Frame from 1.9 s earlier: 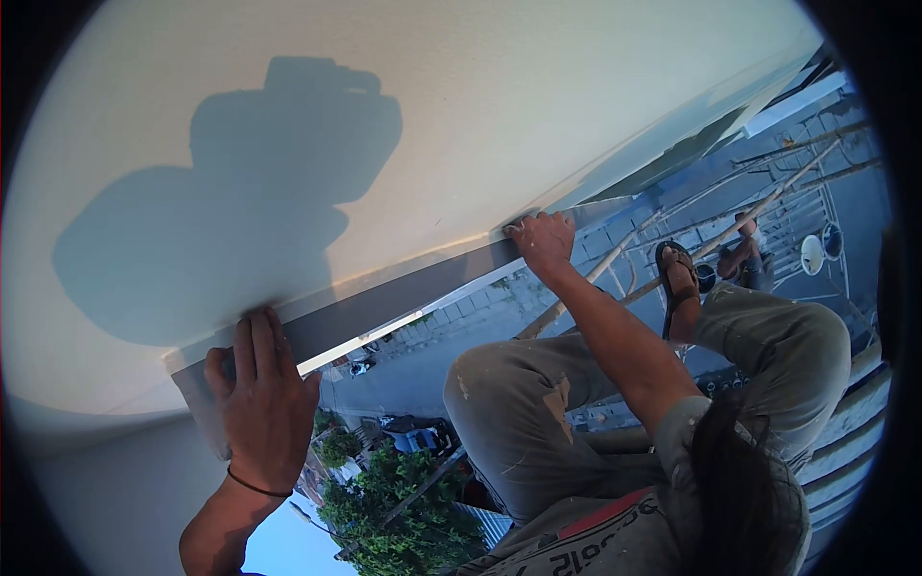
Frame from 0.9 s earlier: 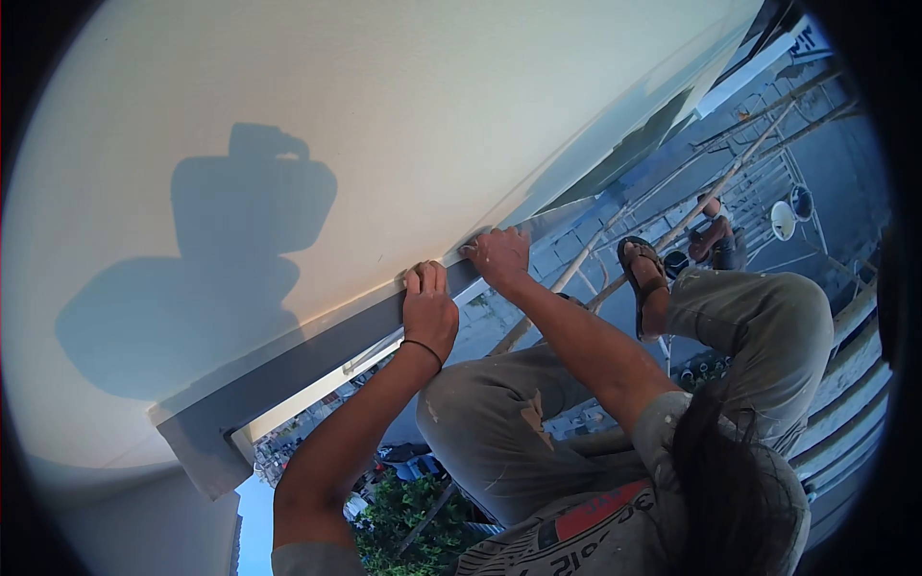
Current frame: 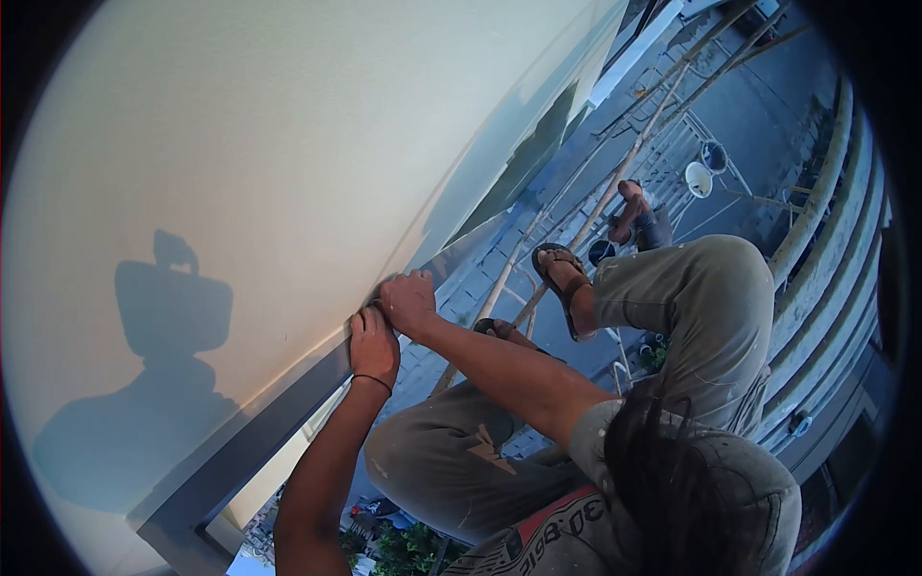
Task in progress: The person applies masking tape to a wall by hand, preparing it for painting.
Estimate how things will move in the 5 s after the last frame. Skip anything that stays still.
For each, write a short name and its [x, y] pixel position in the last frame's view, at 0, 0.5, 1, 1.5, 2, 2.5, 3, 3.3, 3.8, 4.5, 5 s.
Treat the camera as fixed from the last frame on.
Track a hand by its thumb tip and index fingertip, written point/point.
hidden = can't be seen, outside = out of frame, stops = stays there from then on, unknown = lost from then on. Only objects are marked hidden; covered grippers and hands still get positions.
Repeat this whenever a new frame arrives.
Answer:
roll of white masking tape with red core: [386, 291] [386, 293] [393, 290] [396, 288] [398, 288] [405, 288] [401, 291] [398, 293] [402, 291] [424, 276] [430, 273]
left hand: [385, 333]/[375, 309] [387, 337]/[377, 312] [353, 375]/[336, 343] [221, 524]/[188, 478] [219, 519]/[193, 478] [214, 514]/[192, 468] [212, 511]/[192, 464] [209, 509]/[193, 462] stops
right hand: [384, 302]/[394, 300] [389, 303]/[397, 292] [394, 301]/[398, 281] [395, 299]/[397, 283] [398, 302]/[407, 275] [412, 296]/[407, 284] [415, 285]/[407, 279] [409, 285]/[405, 286] [410, 291]/[415, 285] [436, 302]/[426, 270] [441, 283]/[440, 268]

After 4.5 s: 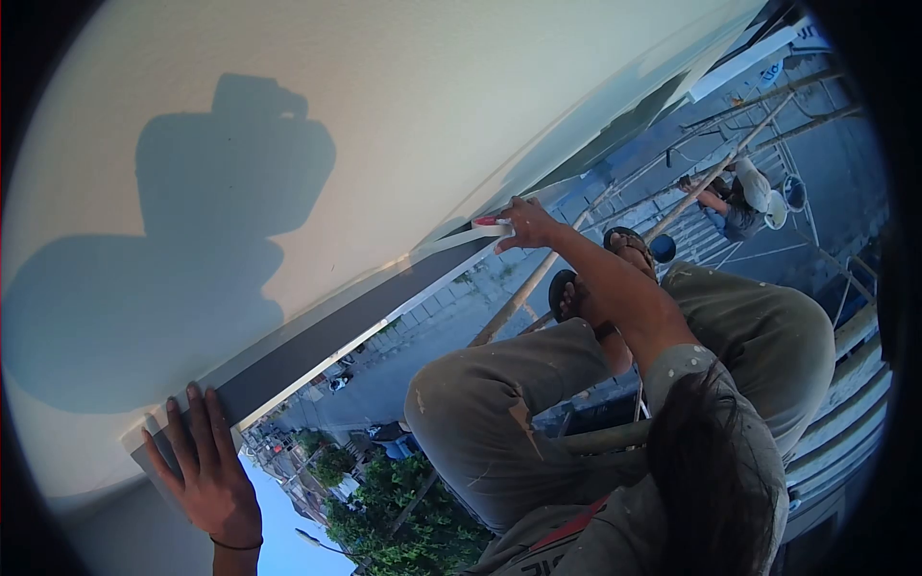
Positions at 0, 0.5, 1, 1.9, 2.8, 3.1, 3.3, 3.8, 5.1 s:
roll of white masking tape with red core: [491, 226] [498, 222] [537, 216] [515, 203] [498, 204] stops
right hand: [498, 256]/[495, 220] [507, 237]/[509, 221] [524, 229]/[539, 208] [499, 222]/[512, 217] [486, 221]/[501, 216] [489, 219]/[505, 214] [489, 219]/[502, 216] [489, 218]/[502, 217] [475, 266]/[470, 226]

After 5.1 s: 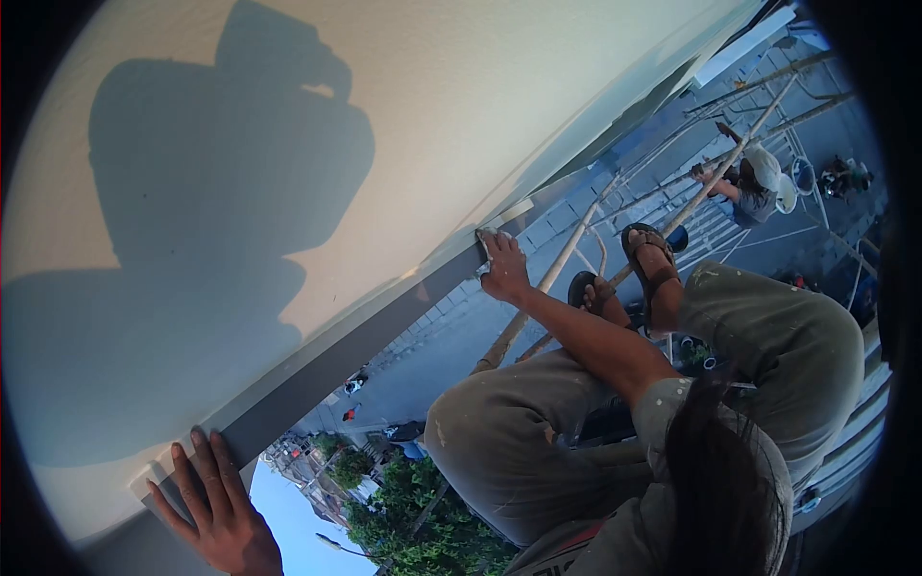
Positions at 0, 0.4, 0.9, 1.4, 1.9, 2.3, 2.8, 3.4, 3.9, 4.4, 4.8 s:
roll of white masking tape with red core: [513, 212] [513, 212] [513, 212] [513, 212] [515, 211] [524, 209] [539, 206] [546, 207] [517, 214] [508, 214] [505, 215]
right hand: [489, 273]/[482, 231] [460, 310]/[445, 256] [451, 324]/[446, 269] [523, 219]/[532, 201] [504, 228]/[514, 216] [514, 220]/[522, 212] [531, 214]/[540, 206] [537, 215]/[546, 208] [510, 223]/[519, 218] [500, 223]/[509, 218] [498, 223]/[507, 217]

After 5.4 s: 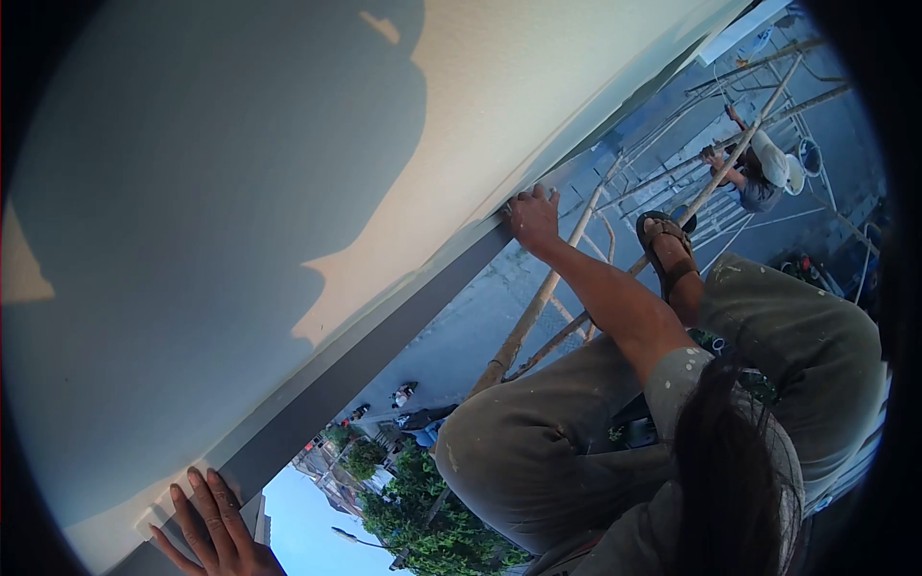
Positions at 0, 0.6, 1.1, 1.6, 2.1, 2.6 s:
left hand: [232, 508]/[205, 479] [216, 521]/[214, 472] [221, 520]/[215, 473] [219, 527]/[206, 479] stops
right hand: [510, 218]/[516, 207] [513, 215]/[515, 210] [510, 215]/[525, 194] [461, 283]/[474, 244] [412, 353]/[411, 289] [482, 251]/[490, 224]

